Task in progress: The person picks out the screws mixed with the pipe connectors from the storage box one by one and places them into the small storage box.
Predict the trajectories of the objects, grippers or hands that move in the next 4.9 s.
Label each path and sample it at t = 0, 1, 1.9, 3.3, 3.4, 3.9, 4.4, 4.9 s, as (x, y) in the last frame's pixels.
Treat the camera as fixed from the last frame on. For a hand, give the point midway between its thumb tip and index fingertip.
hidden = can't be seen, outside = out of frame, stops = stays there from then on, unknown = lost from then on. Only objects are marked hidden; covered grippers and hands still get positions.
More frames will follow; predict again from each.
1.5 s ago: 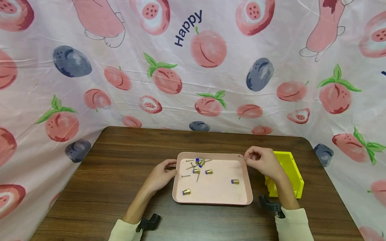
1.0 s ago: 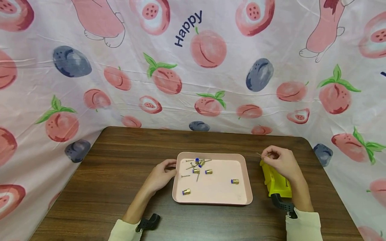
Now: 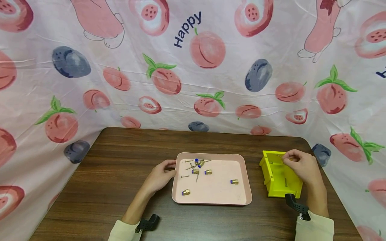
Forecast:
thin metal screw: (280, 159) (274, 176) stops
right hand: (276, 158) (277, 157) (257, 149) (212, 152) (209, 151) (198, 152) (191, 162) (193, 171)

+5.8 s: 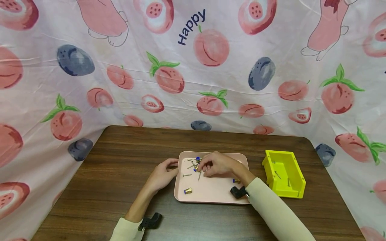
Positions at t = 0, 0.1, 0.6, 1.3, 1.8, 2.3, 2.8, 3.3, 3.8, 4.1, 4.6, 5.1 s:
thin metal screw: (200, 176) (200, 176) (202, 178) (202, 176) (203, 174) (204, 168) (208, 165) (213, 163) (219, 160) (226, 158) (237, 152) (251, 150)
right hand: (195, 173) (195, 174) (196, 175) (199, 173) (200, 170) (202, 166) (206, 164) (210, 163) (216, 161) (222, 158) (234, 153) (248, 151)

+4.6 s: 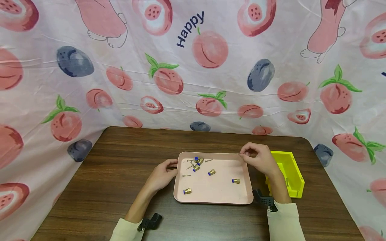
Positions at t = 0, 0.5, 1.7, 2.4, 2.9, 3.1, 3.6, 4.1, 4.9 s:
thin metal screw: (237, 153) (251, 151) (273, 162) (278, 165) (277, 166) (276, 166) (275, 170) stops
right hand: (234, 154) (247, 152) (268, 161) (273, 161) (273, 161) (273, 161) (271, 160) (262, 154) (233, 151)

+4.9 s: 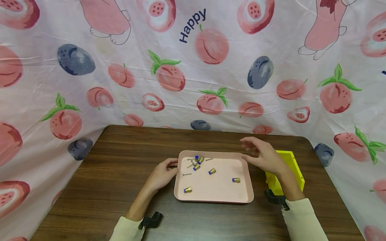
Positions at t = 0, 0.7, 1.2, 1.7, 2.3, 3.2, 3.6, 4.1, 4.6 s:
right hand: (234, 149) (213, 150) (202, 152) (192, 158) (186, 164) (183, 173) stops

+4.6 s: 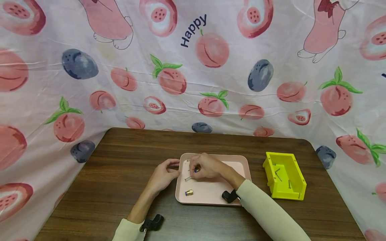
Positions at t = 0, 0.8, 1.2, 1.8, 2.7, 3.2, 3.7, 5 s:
thin metal screw: (189, 178) (189, 174) (192, 169) (204, 162) (231, 154) (252, 151) (274, 153) hidden
right hand: (186, 175) (186, 172) (190, 169) (202, 162) (228, 153) (249, 151) (270, 153) (275, 151)

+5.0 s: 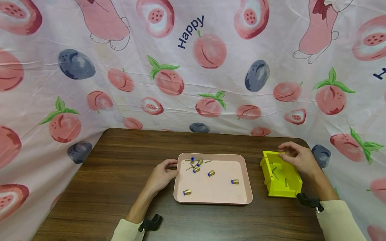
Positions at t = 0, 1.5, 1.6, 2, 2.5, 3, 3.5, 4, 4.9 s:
right hand: (271, 151) (222, 148) (220, 147) (209, 146) (203, 148) (201, 154) (201, 161) (201, 164) (200, 165)

